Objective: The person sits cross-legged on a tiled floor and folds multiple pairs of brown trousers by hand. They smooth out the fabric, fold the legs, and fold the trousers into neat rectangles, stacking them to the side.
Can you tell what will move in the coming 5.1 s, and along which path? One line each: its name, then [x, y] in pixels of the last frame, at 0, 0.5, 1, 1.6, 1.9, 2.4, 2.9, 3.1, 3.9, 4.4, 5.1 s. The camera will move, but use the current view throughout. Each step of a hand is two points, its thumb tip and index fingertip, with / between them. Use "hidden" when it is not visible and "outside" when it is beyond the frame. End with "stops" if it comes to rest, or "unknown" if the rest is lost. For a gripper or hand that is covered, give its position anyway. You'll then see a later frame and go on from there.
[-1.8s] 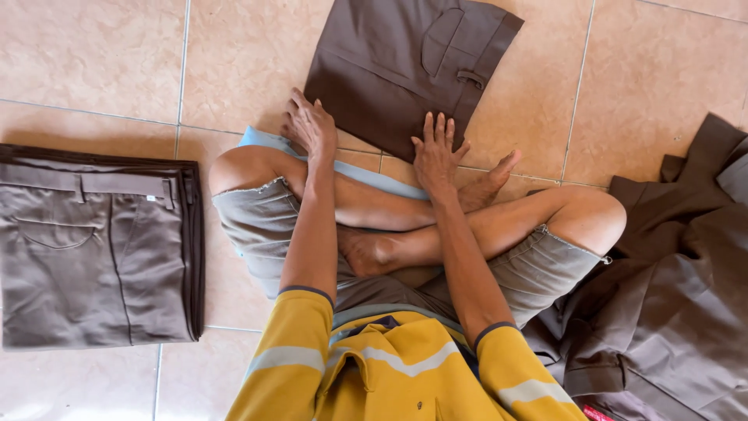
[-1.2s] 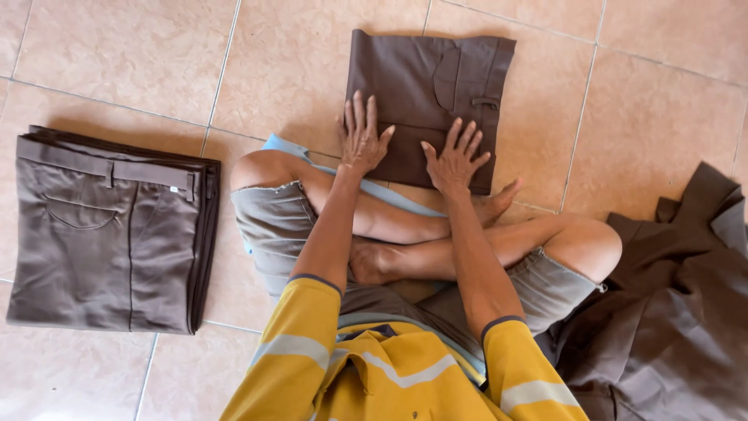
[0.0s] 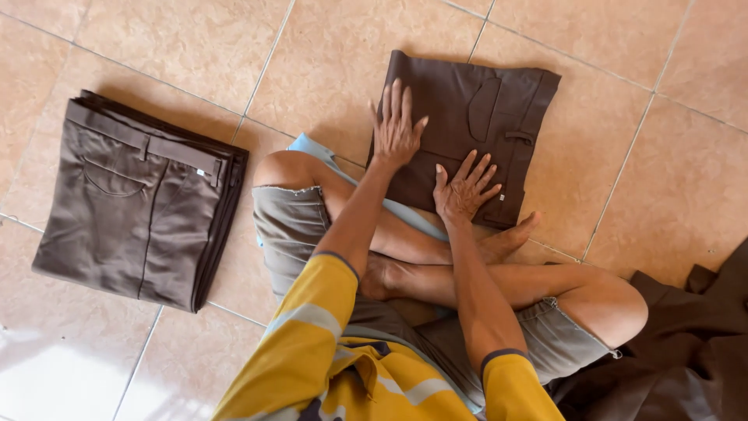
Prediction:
brown trousers: [460, 136] [457, 133] [459, 137] [460, 137] [453, 141] [464, 135] [435, 150] [345, 145] [99, 230] [116, 220] [129, 208]
left hand: [427, 120]/[406, 93] [418, 102]/[397, 72] [429, 147]/[409, 117] [379, 128]/[374, 127] [384, 125]/[370, 124] [390, 128]/[372, 114] [366, 134]/[358, 132] [263, 144]/[260, 149] [130, 290]/[136, 299] [150, 281]/[127, 304] [198, 200]/[162, 195]
right hand: [439, 167]/[475, 153] [438, 166]/[475, 150] [509, 166]/[536, 172] [507, 170]/[517, 181] [509, 169]/[520, 178] [510, 166]/[527, 170] [509, 144]/[515, 144] [444, 108]/[444, 102] [153, 161]/[138, 140] [186, 166]/[167, 146] [346, 105]/[358, 80]

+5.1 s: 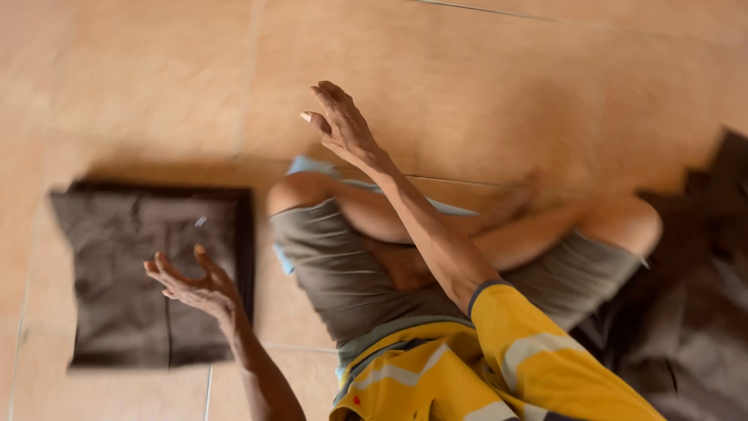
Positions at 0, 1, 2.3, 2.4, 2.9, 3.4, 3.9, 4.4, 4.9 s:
brown trousers: hidden outside outside outside [458, 138] [435, 131] [415, 123] [415, 131] [411, 132]
left hand: [198, 250]/[163, 257] outside [710, 122]/[709, 110] [680, 73]/[672, 62] [333, 131]/[324, 139] [355, 113]/[353, 127] [407, 23]/[388, 37] [368, 167]/[354, 153] [394, 196]/[408, 164]
right hand: [310, 118]/[313, 92] [707, 369]/outside [640, 185]/[701, 152] [613, 155]/[670, 107] [499, 143]/[535, 105] [456, 142]/[454, 133] [401, 190]/[393, 188] [444, 190]/[450, 135] [439, 185]/[436, 174]

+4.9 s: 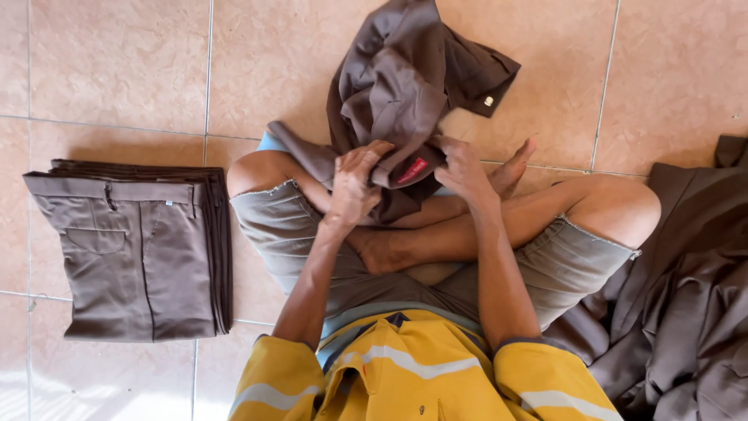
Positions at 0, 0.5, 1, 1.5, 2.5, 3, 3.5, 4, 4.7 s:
brown trousers: [400, 105] [398, 118] [393, 109] [369, 104] [359, 109] [357, 109] [371, 94] [373, 108] [363, 110]
left hand: [380, 178]/[392, 143] [281, 131]/[265, 71] [375, 158]/[383, 124] [443, 135]/[422, 72] [448, 149]/[441, 112] [293, 67]/[298, 89] [266, 69]/[277, 78] [321, 89]/[324, 106] [427, 89]/[425, 76]
right hand: [434, 164]/[431, 152] [499, 80]/[499, 81] [489, 105]/[492, 98] [487, 120]/[476, 97] [452, 144]/[440, 135] [473, 132]/[471, 113] [490, 91]/[496, 98] [492, 184]/[485, 154] [431, 164]/[439, 151]

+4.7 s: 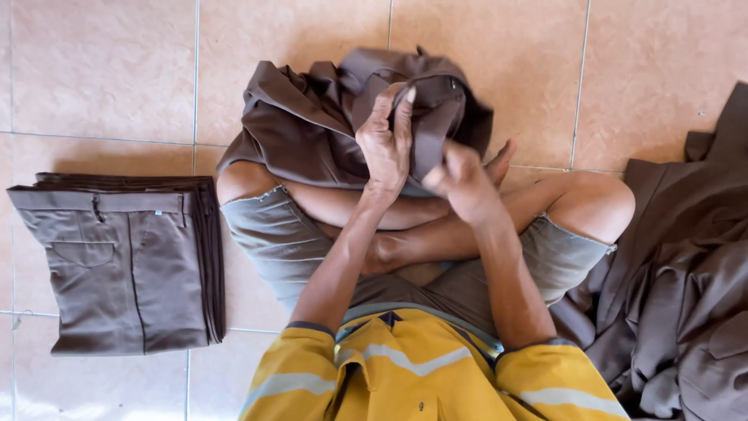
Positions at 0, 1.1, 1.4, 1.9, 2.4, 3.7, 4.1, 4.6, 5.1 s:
brown trousers: [351, 119] [364, 111] [352, 119] [342, 116] [410, 57] [399, 65] [401, 66] [410, 100] [408, 75]
left hand: [411, 98]/[409, 86] [441, 94]/[446, 74] [441, 113]/[456, 104] [414, 86]/[405, 70] [310, 11]/[302, 10] [228, 104]/[223, 107] [220, 106]/[221, 116] [213, 113]/[215, 123] [213, 110]/[215, 121]
right hand: [418, 170]/[425, 157] [470, 169]/[472, 156] [466, 150]/[470, 139] [364, 177]/[367, 160] [437, 126]/[438, 127] [566, 33]/[573, 12] [490, 117]/[505, 93] [533, 129]/[537, 96] [598, 61]/[593, 63]

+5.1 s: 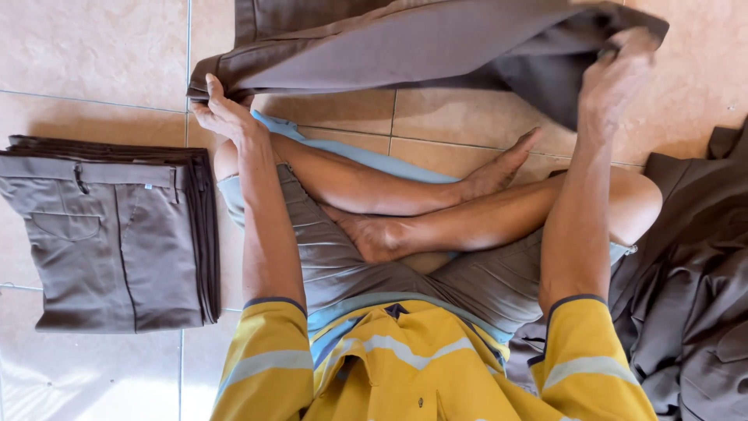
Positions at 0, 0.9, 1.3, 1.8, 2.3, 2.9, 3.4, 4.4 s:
brown trousers: [427, 49] [423, 66] [420, 77] [416, 79] [421, 75] [442, 65] [356, 78] outside
left hand: [209, 77]/[211, 90] [211, 78]/[212, 87] [210, 82]/[214, 87] [211, 80]/[216, 88] [211, 83]/[207, 94] [434, 101]/[431, 55] [245, 4]/outside [247, 24]/[252, 1]
right hand: [632, 45]/[626, 47] [476, 79]/[469, 59] [499, 133]/[483, 117] [471, 122]/[455, 114] [463, 128]/[462, 125] [464, 90]/[458, 80] [416, 124]/[443, 109] [599, 57]/[602, 40]

